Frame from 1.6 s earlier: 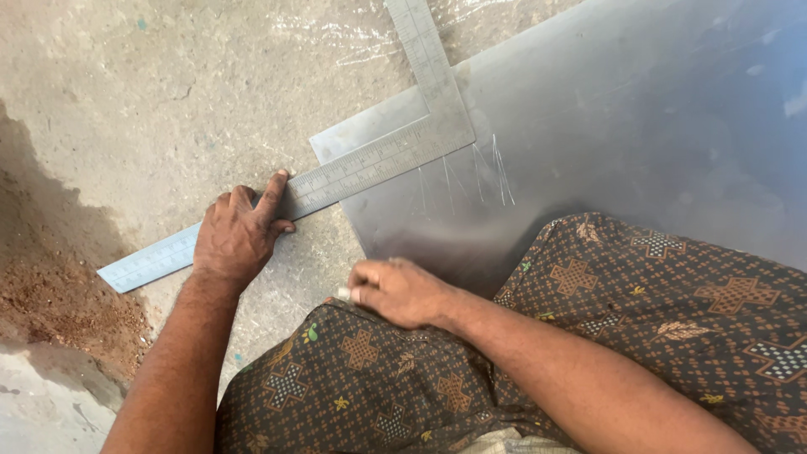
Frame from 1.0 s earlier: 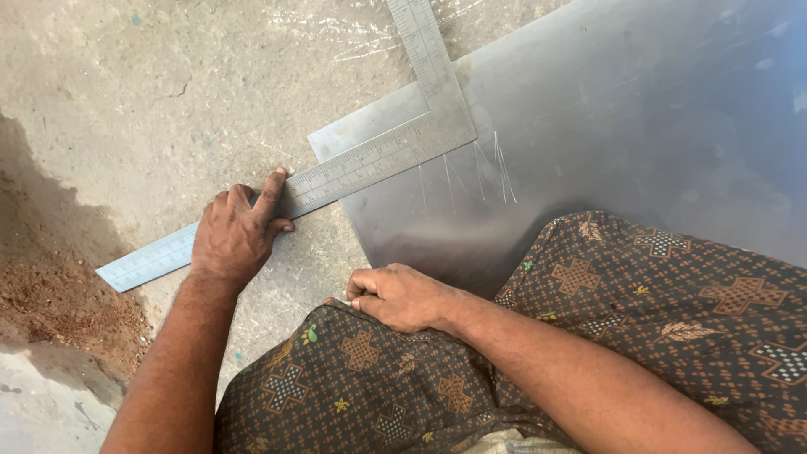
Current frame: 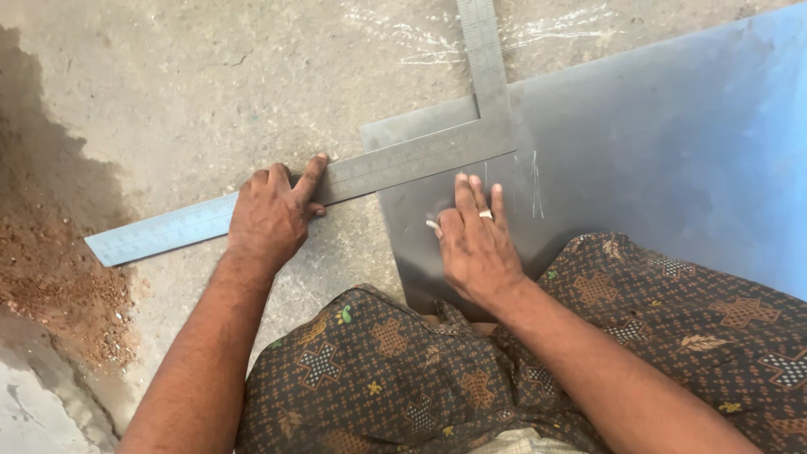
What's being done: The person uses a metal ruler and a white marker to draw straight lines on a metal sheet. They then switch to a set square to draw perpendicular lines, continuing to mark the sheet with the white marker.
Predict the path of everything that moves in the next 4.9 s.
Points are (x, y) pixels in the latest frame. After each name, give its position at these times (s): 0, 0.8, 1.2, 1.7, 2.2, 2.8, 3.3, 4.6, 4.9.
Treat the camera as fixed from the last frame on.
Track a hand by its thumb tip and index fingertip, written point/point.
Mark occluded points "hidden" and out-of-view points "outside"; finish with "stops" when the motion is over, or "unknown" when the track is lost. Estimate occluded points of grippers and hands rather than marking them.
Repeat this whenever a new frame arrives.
L-shaped steel square ruler: (385, 168) (381, 160) (386, 162) (394, 163) (397, 160) (399, 160) (397, 158) (390, 149) (389, 148)
white chalk marker stick: (432, 226) (433, 288) (430, 277) (425, 272) (420, 270) (418, 270) (418, 268) (417, 257) (442, 225)
right hand: (440, 222)/(453, 224) (441, 288)/(447, 274) (440, 276)/(444, 265) (434, 275)/(438, 262) (429, 273)/(433, 263) (428, 272)/(430, 257) (431, 270)/(431, 256) (427, 245)/(440, 242) (451, 220)/(468, 206)

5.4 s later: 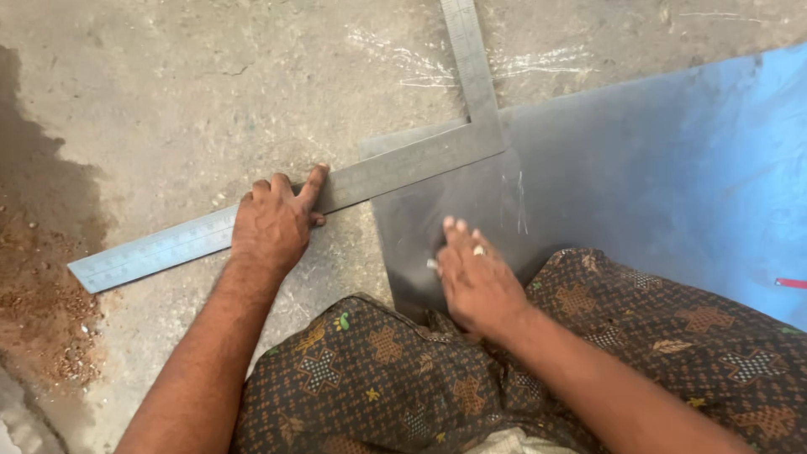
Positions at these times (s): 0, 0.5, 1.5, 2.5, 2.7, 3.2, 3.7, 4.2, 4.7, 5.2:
L-shaped steel square ruler: (380, 173) (389, 170) (401, 178) stops
white chalk marker stick: (432, 264) (571, 150) (547, 150) (549, 148) (574, 124) (507, 180) (491, 184) stops
left hand: (324, 213)/(321, 163) (328, 214)/(324, 166) (337, 215)/(335, 167) (335, 215)/(334, 167) (335, 214)/(334, 166) (331, 217)/(331, 171) stops
right hand: (439, 259)/(452, 253) (561, 135)/(558, 142) (547, 130)/(541, 134) (548, 128)/(543, 131) (573, 120)/(570, 116) (508, 189)/(518, 182) (492, 194)/(494, 188) (495, 196)/(500, 196) (500, 193)/(502, 186) (498, 189)/(498, 184)

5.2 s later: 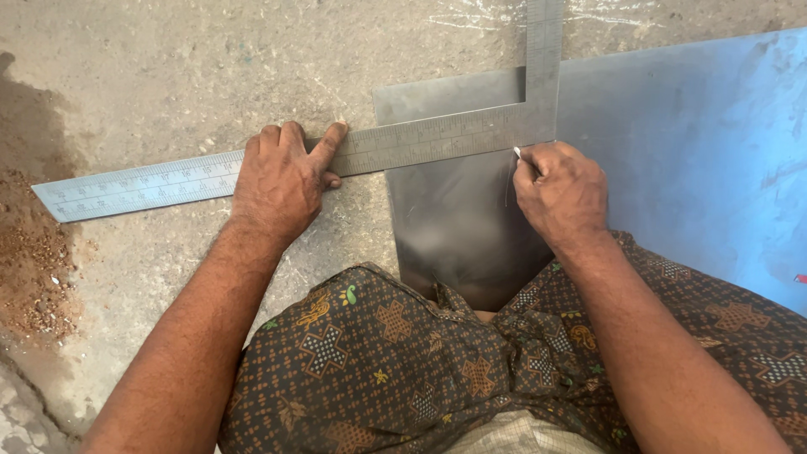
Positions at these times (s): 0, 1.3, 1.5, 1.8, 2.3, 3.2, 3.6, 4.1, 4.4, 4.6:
white chalk marker stick: (518, 154) (492, 159) (492, 158) (492, 157) (478, 212) (494, 159) (490, 155) (495, 191) (557, 102) (573, 123)
right hand: (526, 161)/(525, 155) (495, 168)/(497, 166) (495, 167)/(497, 167) (496, 165)/(504, 167) (485, 217)/(496, 220) (497, 164)/(501, 161) (493, 160)/(506, 165) (503, 195)/(517, 199) (560, 108)/(564, 107) (566, 104)/(568, 100)

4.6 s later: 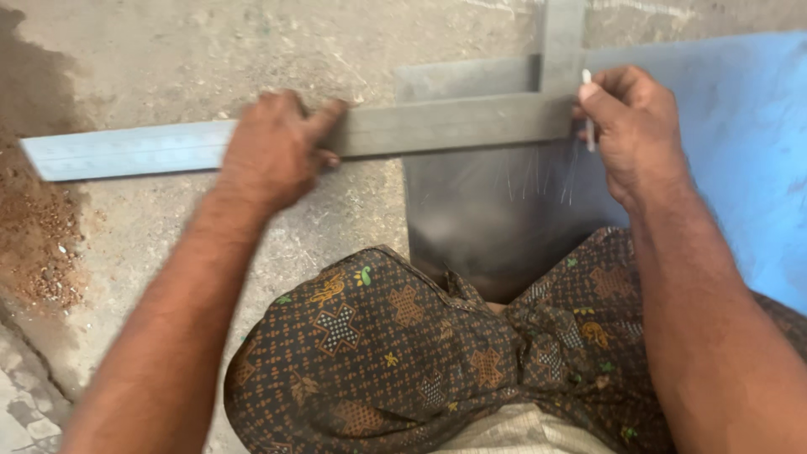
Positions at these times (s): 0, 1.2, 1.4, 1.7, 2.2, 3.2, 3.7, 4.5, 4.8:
L-shaped steel square ruler: (417, 127) (383, 133) (381, 131) (382, 131) (383, 130) (384, 132) (383, 133) (380, 132) (372, 135)
white chalk marker stick: (589, 111) (555, 109) (556, 82) (536, 145) (486, 149) (485, 158) (484, 150) (509, 136) (540, 117)
left hand: (335, 162)/(343, 110) (303, 162)/(302, 112) (303, 161)/(303, 111) (304, 160)/(302, 112) (302, 157)/(301, 111) (303, 161)/(300, 113) (299, 164)/(299, 114) (298, 165)/(296, 115) (295, 166)/(292, 118)
right hand: (583, 91)/(584, 87) (549, 92)/(546, 92) (557, 89)/(554, 89) (542, 147)/(545, 148) (489, 156)/(493, 156) (487, 171)/(498, 175) (487, 158)/(494, 154) (512, 143)/(526, 144) (525, 93)/(527, 92)

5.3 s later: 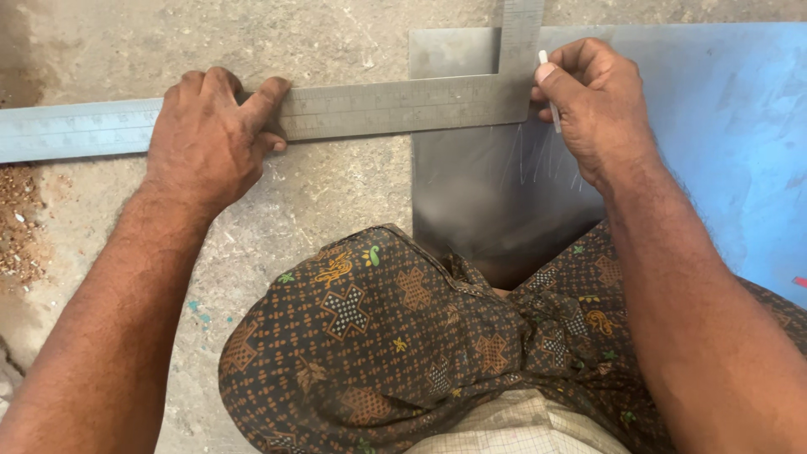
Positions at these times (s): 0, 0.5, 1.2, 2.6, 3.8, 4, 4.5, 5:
white chalk marker stick: (551, 93) (551, 88) (538, 94) (540, 76) (469, 139) (455, 203) (468, 131) (467, 186)
left hand: (282, 139)/(282, 84) (284, 140)/(281, 85) (266, 134)/(265, 79) (270, 128)/(268, 80) stops
right hand: (540, 70)/(541, 72) (541, 69)/(542, 71) (529, 73)/(530, 74) (541, 83)/(542, 85) (471, 148)/(481, 152) (462, 200)/(477, 210) (473, 139)/(478, 138) (474, 194)/(489, 199)

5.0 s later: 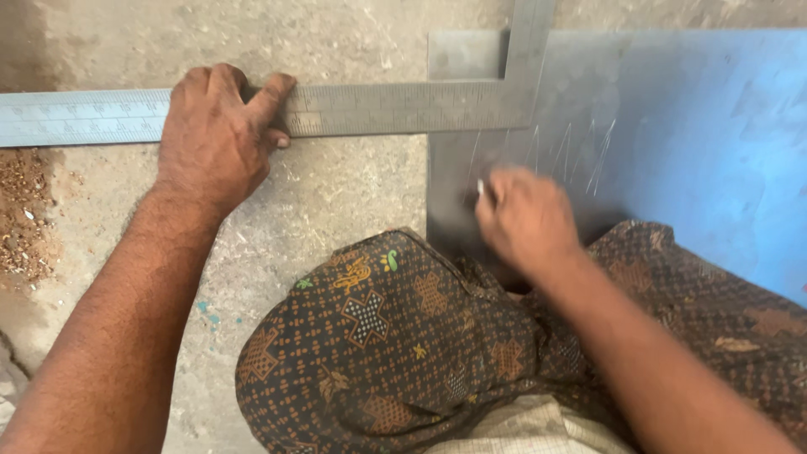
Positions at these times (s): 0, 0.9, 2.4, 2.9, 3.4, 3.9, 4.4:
white chalk marker stick: (480, 188) (504, 139) (548, 75) (551, 73) (550, 73) (563, 73) (591, 120)
right hand: (487, 196)/(502, 201) (502, 139)/(505, 126) (552, 86)/(555, 80) (557, 80)/(557, 76) (555, 80)/(555, 76) (566, 81)/(568, 75) (598, 130)/(597, 116)

